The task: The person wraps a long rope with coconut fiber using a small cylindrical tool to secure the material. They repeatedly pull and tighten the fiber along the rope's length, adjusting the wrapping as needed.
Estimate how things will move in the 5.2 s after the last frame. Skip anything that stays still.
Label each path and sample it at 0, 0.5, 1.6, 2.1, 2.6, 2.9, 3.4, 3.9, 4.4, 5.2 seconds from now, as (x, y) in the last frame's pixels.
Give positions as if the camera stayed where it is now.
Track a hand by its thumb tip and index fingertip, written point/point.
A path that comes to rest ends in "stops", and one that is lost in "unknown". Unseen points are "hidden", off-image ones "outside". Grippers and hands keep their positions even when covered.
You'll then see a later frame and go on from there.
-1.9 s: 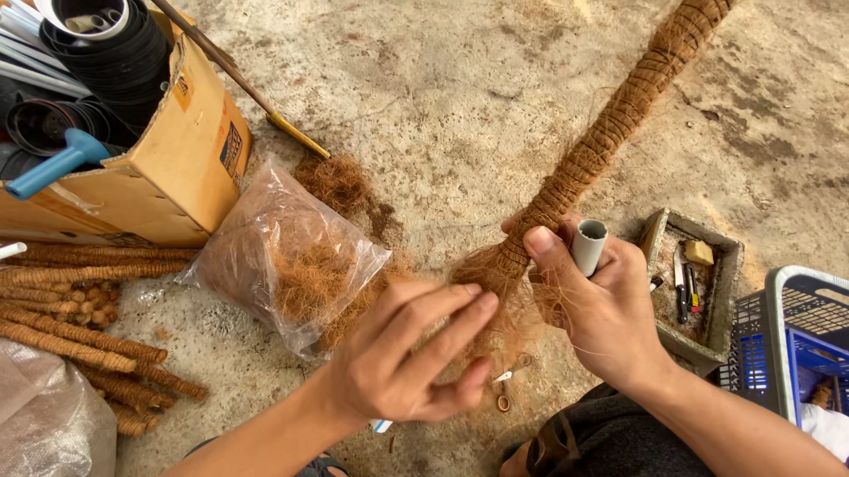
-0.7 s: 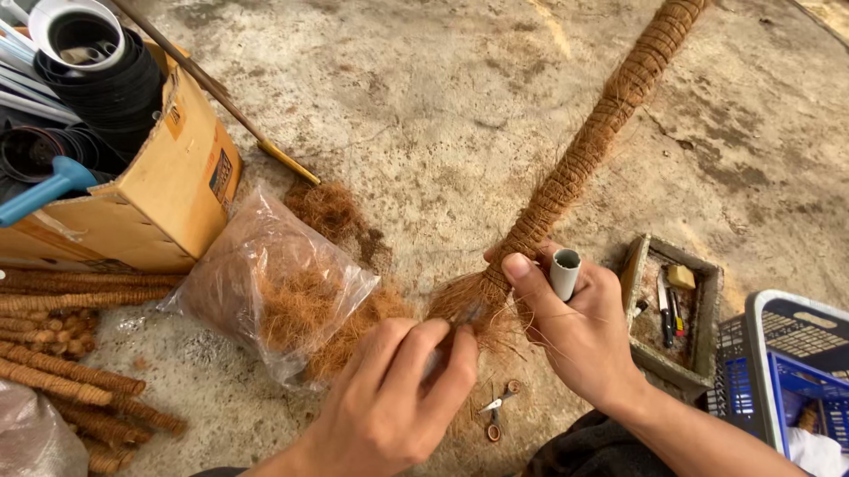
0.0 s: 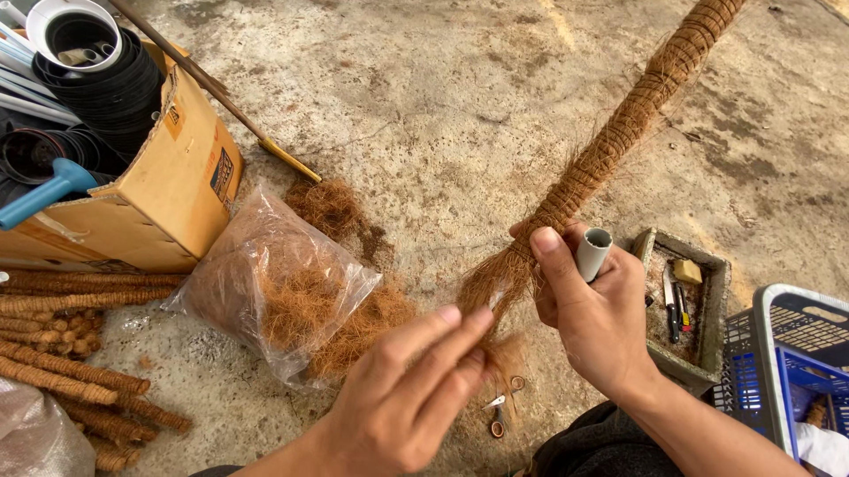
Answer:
coconut-fiber-wrapped pole: (576, 186) (544, 197) (540, 197) (555, 193) (546, 199) (523, 199) (492, 198) (427, 195) (405, 194) (416, 203)
small gray tube spool with black thread: (592, 256) (558, 269) (550, 271) (562, 279) (547, 297) (550, 315) (554, 291) (587, 253) (614, 325) (561, 272)
left hand: (488, 374)/(472, 355) (464, 339)/(451, 323) (479, 329)/(466, 316) (413, 313)/(445, 283) (455, 316)/(474, 322) (450, 319)/(468, 346) (415, 308)/(432, 347) (401, 294)/(425, 311) (396, 248)/(407, 271) (399, 291)/(408, 311)
right hand: (544, 238)/(552, 280) (513, 252)/(532, 293) (509, 260)/(518, 293) (491, 306)/(515, 291) (484, 327)/(511, 313) (486, 319)/(495, 293) (505, 289)/(490, 292) (550, 241)/(524, 259) (556, 332)/(610, 370) (517, 282)/(533, 311)

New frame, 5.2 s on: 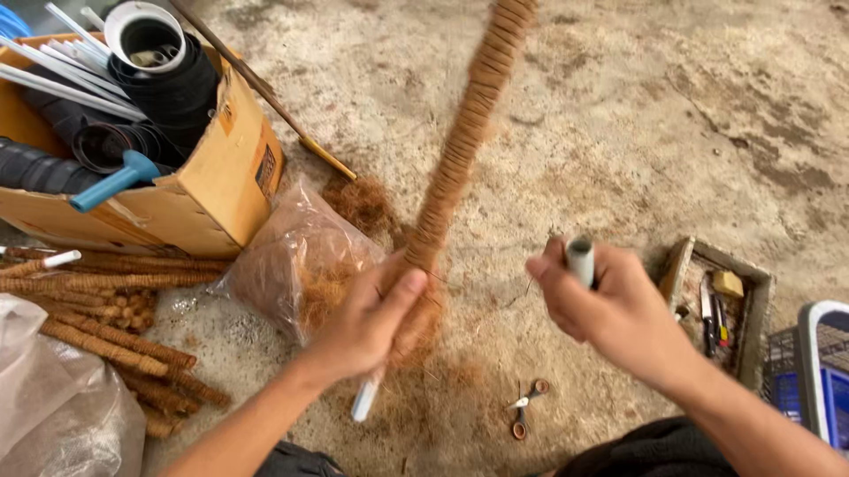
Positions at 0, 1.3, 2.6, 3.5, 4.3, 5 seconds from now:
coconut-fiber-wrapped pole: (444, 192) (382, 195) (439, 187) (399, 200) (398, 210) (509, 176)
small gray tube spool with black thread: (581, 264) (575, 286) (566, 328) (505, 365) stops
left hand: (424, 273)/(432, 294) (387, 243)/(413, 223) (420, 264)/(441, 248) (406, 236)/(420, 229) (408, 230)/(421, 219) (449, 301)/(471, 282)
right hand: (537, 271)/(552, 300) (527, 290)/(536, 324) (546, 292)/(555, 321) (564, 357)/(538, 348) (539, 296)/(540, 278) (489, 296)/(493, 282)

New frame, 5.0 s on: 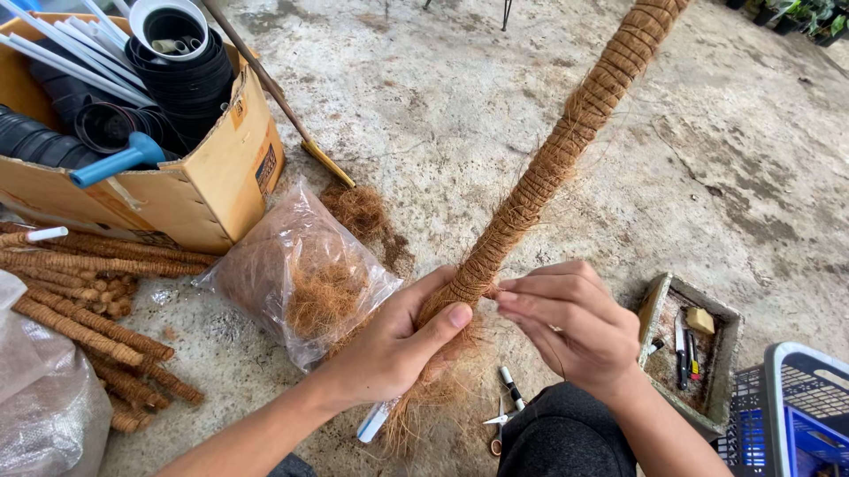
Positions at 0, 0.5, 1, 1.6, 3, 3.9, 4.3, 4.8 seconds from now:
coconut-fiber-wrapped pole: (528, 199) (494, 203) (524, 206) (621, 239) (650, 225) (538, 221) (535, 222) (471, 252)
left hand: (463, 314)/(479, 298) (451, 289)/(491, 281) (470, 302)/(481, 292) (495, 338)/(474, 323) (480, 324)/(472, 299) (476, 317)/(478, 298) (481, 312)/(480, 285) (456, 298)/(456, 279)
right hand: (501, 312)/(508, 298) (546, 299)/(545, 288) (486, 316)/(491, 279) (462, 310)/(468, 301) (494, 268)/(508, 256) (498, 317)/(494, 306) (498, 308)/(501, 296) (538, 304)/(532, 305)

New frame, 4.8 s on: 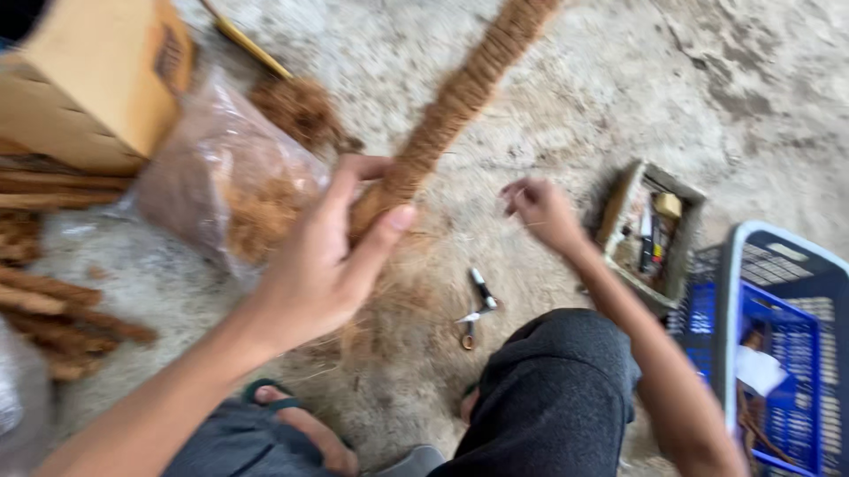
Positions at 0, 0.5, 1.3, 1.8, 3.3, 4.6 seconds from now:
coconut-fiber-wrapped pole: (422, 148) (375, 143) (458, 88) (468, 79) (484, 77) (640, 118)
small gray tube spool with black thread: (482, 289) (477, 264) (532, 157) hidden (567, 215) (437, 219)
left hand: (406, 212)/(406, 186) (363, 204)/(359, 179) (383, 205)/(400, 180) (416, 219)/(427, 209) (420, 233)/(436, 214) (459, 264)/(451, 253)
right hand: (507, 199)/(501, 200) (471, 270)/(480, 257) (528, 220)/(506, 226) (550, 182)/(583, 178) (485, 223)/(489, 219) (450, 259)/(445, 233)

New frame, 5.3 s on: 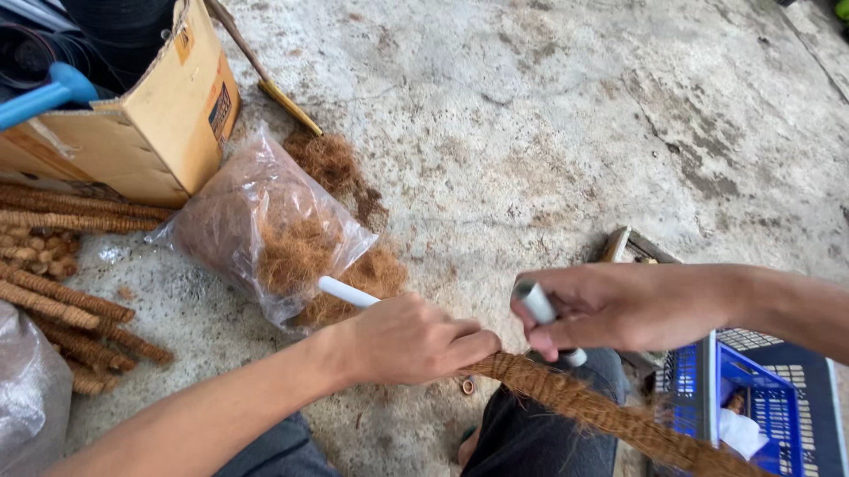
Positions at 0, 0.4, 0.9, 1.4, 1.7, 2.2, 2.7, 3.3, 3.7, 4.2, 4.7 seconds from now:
coconut-fiber-wrapped pole: (557, 391) (582, 202) (562, 195) (526, 323) (587, 356) (590, 432) (501, 395) (599, 392) (607, 411) (564, 206) (543, 191)
small gray tube spool with black thread: (548, 319) (555, 303) (505, 376) (475, 304) (466, 298) (532, 303) (534, 390) (502, 298) (599, 309) (605, 306) (647, 277)
left hand: (485, 350)/(480, 339) (496, 321)/(504, 297) (476, 293)/(468, 276) (485, 332)/(488, 314) (487, 341)/(489, 331) (508, 398)/(493, 389) (501, 391)/(484, 369) (493, 377)/(490, 355) (528, 418)/(511, 396) (503, 343)/(498, 336) (493, 328)/(488, 343)
right hand: (536, 337)/(538, 344) (519, 311)/(525, 301) (517, 381)/(514, 355) (528, 315)/(490, 292) (492, 318)/(476, 314) (521, 345)/(524, 344) (551, 411)/(523, 394) (521, 322)/(516, 326) (566, 339)/(579, 351) (554, 318)/(574, 325) (582, 292)/(605, 299)

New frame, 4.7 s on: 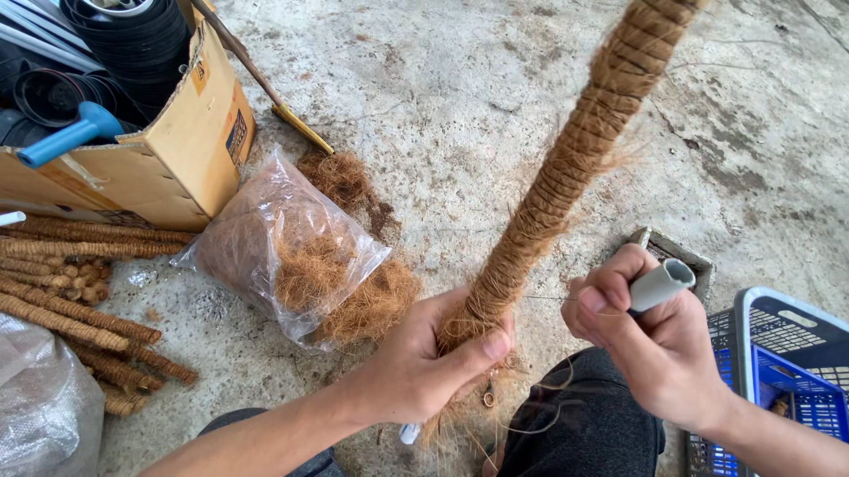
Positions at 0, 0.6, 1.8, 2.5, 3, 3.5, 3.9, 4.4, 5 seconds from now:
coconut-fiber-wrapped pole: (547, 205) (485, 205) (565, 217) (539, 220) (541, 224) (517, 214) (501, 211) (494, 212) (508, 206)
small gray tube spool with black thread: (655, 288) (684, 218) (610, 378) (574, 330) (572, 334) (638, 380) (668, 414) (611, 255) (496, 334)
left hand: (501, 342)/(499, 356) (489, 344)/(484, 355) (488, 371)/(494, 375) (478, 363)/(482, 367) (469, 359)/(473, 372) (469, 341)/(479, 357) (473, 315)/(486, 326) (466, 305)/(488, 281) (470, 302)/(473, 266)
right hand: (591, 304)/(613, 310) (642, 209)/(656, 219) (544, 347)/(547, 340) (551, 280)/(551, 284) (514, 337)/(505, 322) (550, 348)/(562, 342) (573, 381)/(582, 378) (565, 251)/(561, 242) (489, 299)/(486, 296)

